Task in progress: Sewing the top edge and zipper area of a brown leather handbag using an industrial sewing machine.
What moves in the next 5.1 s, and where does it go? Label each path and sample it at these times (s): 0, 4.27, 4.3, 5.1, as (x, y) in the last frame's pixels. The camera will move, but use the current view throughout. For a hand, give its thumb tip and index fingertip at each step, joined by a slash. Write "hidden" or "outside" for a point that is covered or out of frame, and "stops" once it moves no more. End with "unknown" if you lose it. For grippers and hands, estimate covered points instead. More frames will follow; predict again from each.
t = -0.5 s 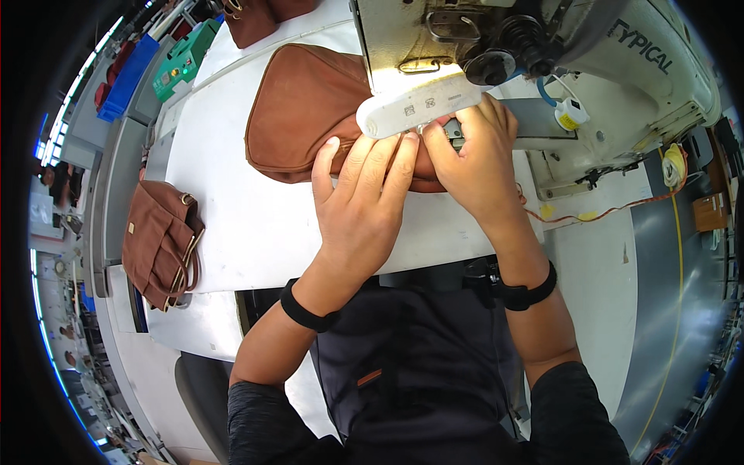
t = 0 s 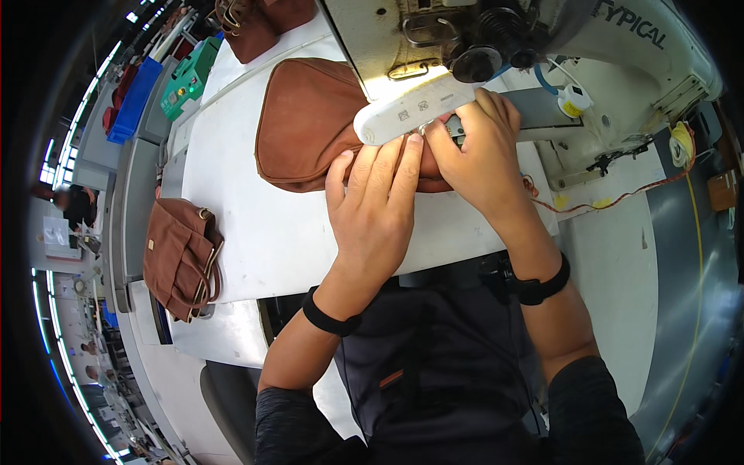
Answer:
left hand: (397, 175)/(413, 138) (379, 177)/(409, 138) (379, 178)/(410, 138) (414, 209)/(404, 153)

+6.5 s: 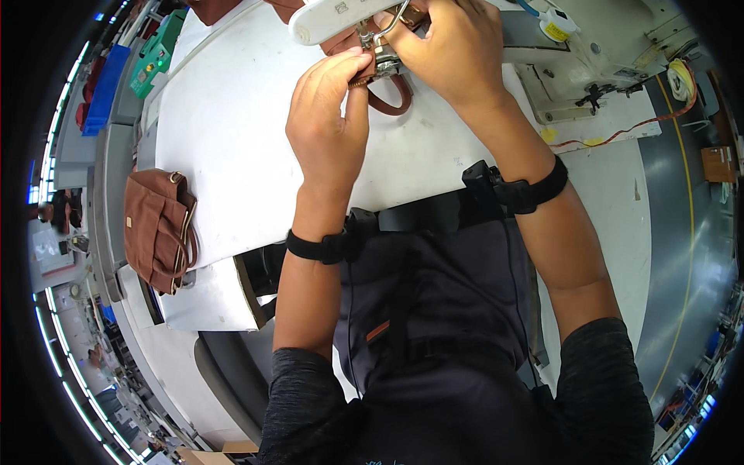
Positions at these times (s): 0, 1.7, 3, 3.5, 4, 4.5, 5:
brown leather handbag: (349, 41) (351, 39) (346, 43) (350, 37) (348, 34) (348, 42) (349, 23)
left hand: (359, 77)/(365, 60) (359, 94)/(365, 66) (365, 93)/(370, 75) (367, 88)/(362, 61) (363, 84)/(364, 59) (357, 80)/(361, 65) (361, 76)/(365, 58)
right hand: (400, 18)/(423, 11) (379, 87)/(364, 86) (384, 84)/(383, 89) (370, 73)/(361, 79) (373, 70)/(366, 86) (372, 69)/(368, 93) (403, 25)/(399, 49)

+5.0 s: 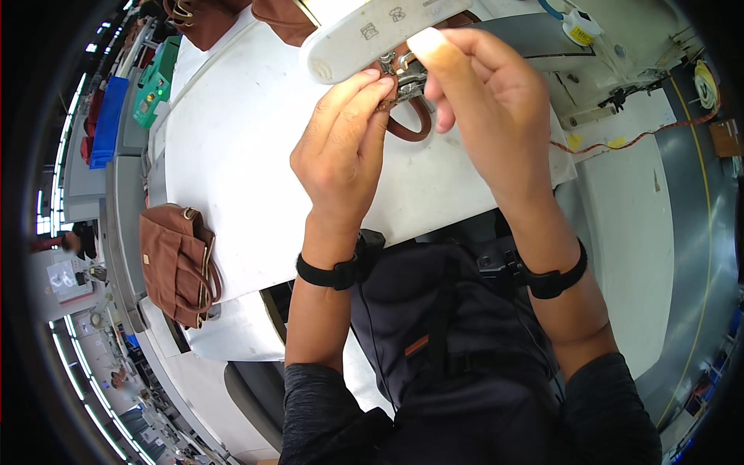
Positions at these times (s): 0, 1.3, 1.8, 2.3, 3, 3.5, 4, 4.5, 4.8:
brown leather handbag: (360, 41) (371, 40) (355, 47) (359, 33) (365, 33) (366, 43) (350, 59) (357, 51) (332, 34)
left hand: (380, 99)/(384, 81) (373, 89)/(363, 72) (380, 95)/(374, 93) (372, 94)/(368, 80) (383, 85)/(376, 89) (384, 110)/(382, 83) (366, 109)/(378, 88) (372, 111)/(385, 91) (377, 113)/(386, 92)
right hand: (428, 43)/(423, 69) (401, 103)/(385, 95) (394, 123)/(380, 116) (396, 136)/(365, 110) (414, 117)/(384, 96) (397, 104)/(383, 117) (399, 92)/(392, 119) (422, 95)/(397, 116) (400, 96)/(389, 117)

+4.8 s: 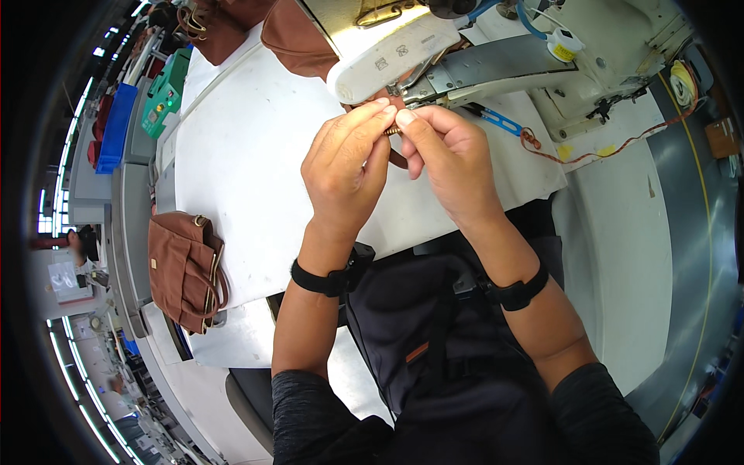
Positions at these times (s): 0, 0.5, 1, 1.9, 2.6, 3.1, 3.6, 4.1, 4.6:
brown leather handbag: (343, 58) (334, 63) (326, 59) (334, 61) (335, 60) (327, 63) (325, 61) (360, 73) (366, 91)
left hand: (381, 130)/(390, 111) (383, 128)/(390, 113) (381, 117)/(386, 104) (377, 116)/(386, 104) (373, 115)/(382, 104) (375, 111)/(384, 104) (374, 106)/(381, 100) (371, 103)/(378, 96) (380, 137)/(385, 67)
right hand: (402, 115)/(393, 133) (405, 110)/(399, 129) (404, 104)/(395, 123) (411, 114)/(394, 126) (406, 68)/(399, 83) (415, 72)/(415, 92) (414, 72)/(414, 90) (416, 67)/(431, 96) (413, 63)/(421, 94)

